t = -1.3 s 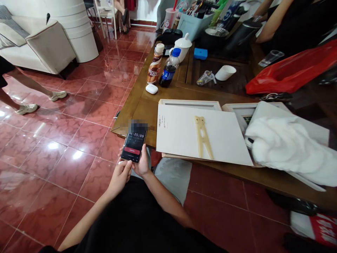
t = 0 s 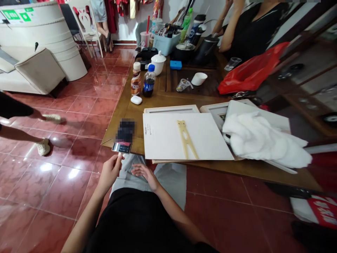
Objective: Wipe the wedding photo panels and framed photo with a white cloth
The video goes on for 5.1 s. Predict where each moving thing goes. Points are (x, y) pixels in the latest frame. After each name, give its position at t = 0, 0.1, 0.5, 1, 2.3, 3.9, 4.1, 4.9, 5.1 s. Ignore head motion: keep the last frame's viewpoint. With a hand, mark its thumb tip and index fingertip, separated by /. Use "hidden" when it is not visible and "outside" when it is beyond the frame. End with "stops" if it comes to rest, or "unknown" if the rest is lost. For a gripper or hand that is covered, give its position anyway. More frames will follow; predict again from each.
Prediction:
black smartphone: (124, 136) (124, 134) (123, 120) stops
white charging cable: (120, 156) (119, 152) (125, 140) (132, 132) (121, 145) stops
dark wedding photo panel with white back and stand: (185, 136) (185, 136) (185, 136) (185, 136) (182, 135) (218, 141) (207, 144) (176, 153) (173, 156)
white cloth: (263, 138) (263, 138) (263, 138) (263, 138) (254, 122) (264, 134) stops
left hand: (123, 155)/(124, 161) (122, 153)/(121, 161) (120, 143)/(114, 153) (125, 134)/(121, 141) (152, 126)/(147, 129) (170, 141)/(167, 131) (187, 151)/(205, 150) (141, 129)/(138, 125) (139, 132)/(136, 129)
right hand: (142, 164)/(133, 166) (144, 165)/(136, 167) (152, 169)/(147, 168) (175, 174)/(170, 174) (244, 129)/(253, 114) (215, 160)/(210, 152) unknown

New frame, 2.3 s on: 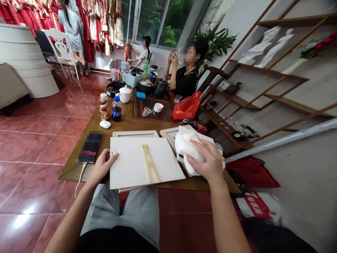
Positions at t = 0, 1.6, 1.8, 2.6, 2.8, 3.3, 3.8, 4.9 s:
dark wedding photo panel with white back and stand: (145, 162) (168, 170) (161, 172) (141, 181) (138, 184) (148, 177) (144, 165) (144, 162)
white cloth: (193, 148) (200, 156) stops
left hand: (119, 154)/(115, 155) (121, 179)/(124, 164) (131, 191)/(149, 185) (105, 159)/(105, 153) (104, 162)/(104, 157) (114, 153)/(114, 149) (115, 145)/(115, 142) (115, 143)/(114, 142)
right hand: (188, 153)/(190, 142) (171, 184)/(165, 178) unknown

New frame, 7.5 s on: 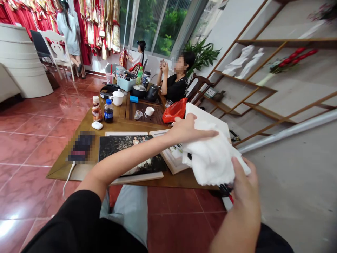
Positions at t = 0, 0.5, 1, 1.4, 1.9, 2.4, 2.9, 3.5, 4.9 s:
white couple portrait photo panel: (208, 126) (143, 138) (134, 141) (133, 142) (132, 141) (136, 140) (139, 143) (137, 154) (136, 147)
white cloth: (212, 156) (147, 162) (135, 166) (136, 166) (135, 164) (133, 165) (129, 163) (156, 167) (144, 171)
left hand: (217, 134)/(193, 118) (141, 146)/(133, 138) (126, 152)/(121, 147) (126, 150)/(121, 148) (124, 147)/(117, 146) (123, 130)/(123, 129) (128, 136)/(126, 131) (130, 137)/(127, 130) (128, 134)/(128, 130)

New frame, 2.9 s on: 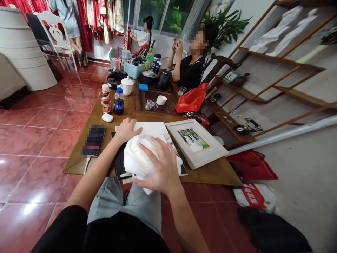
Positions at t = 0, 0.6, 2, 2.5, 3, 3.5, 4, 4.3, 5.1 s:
white couple portrait photo panel: (152, 136) (151, 148) (150, 141) (152, 140) (150, 149) (152, 141) (149, 146) (152, 140) (152, 140)
white cloth: (147, 160) (176, 163) (164, 168) (160, 167) (176, 168) (154, 171) (171, 168) (154, 169) (157, 168)
left hand: (141, 129)/(138, 123) (143, 129)/(139, 122) (141, 127)/(140, 122) (150, 142)/(147, 125) stops
right hand: (133, 179)/(138, 147) (164, 167)/(166, 150) (145, 176)/(148, 157) (141, 181)/(142, 161) (158, 176)/(160, 159) (135, 188)/(135, 165) (152, 176)/(154, 158) (135, 185)/(136, 161) (138, 180)/(139, 158)

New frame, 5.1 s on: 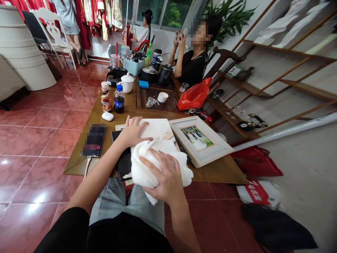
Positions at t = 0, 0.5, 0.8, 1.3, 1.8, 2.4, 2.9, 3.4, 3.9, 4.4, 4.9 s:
white couple portrait photo panel: (154, 138) (151, 145) (153, 138) (150, 144) (150, 148) (154, 138) (154, 155) (148, 151) (153, 156) (148, 151) (149, 146)
white cloth: (160, 167) (174, 163) (159, 167) (173, 162) (178, 163) (164, 165) (168, 136) (168, 151) (163, 139) (169, 154) (166, 156)
left hand: (152, 139)/(148, 124) (152, 140)/(147, 125) (151, 139)/(148, 125) (151, 139)/(147, 126) (151, 140)/(147, 125) (144, 132)/(147, 126) stops
right hand: (140, 180)/(141, 157) (154, 172)/(155, 153) (140, 182)/(139, 158) (153, 169)/(153, 150) (159, 167)/(160, 149) (146, 177)/(144, 155) (156, 139)/(156, 125) (161, 165)/(151, 148) (158, 150)/(151, 135) (164, 167)/(153, 150) (155, 169)/(150, 149)

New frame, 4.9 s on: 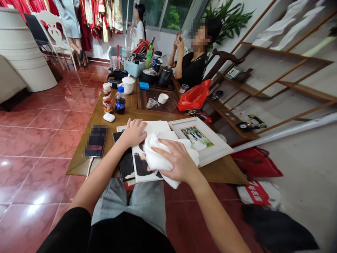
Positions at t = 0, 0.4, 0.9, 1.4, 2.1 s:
white couple portrait photo panel: (150, 146) (155, 139) (157, 139) (154, 143) (149, 148)
white cloth: (167, 156) (158, 168) (157, 162) (168, 157) (173, 160)
right hand: (157, 169)/(151, 150) (150, 196)/(137, 171) (146, 184)/(137, 160) (155, 170)/(150, 151) (159, 170)/(155, 150)

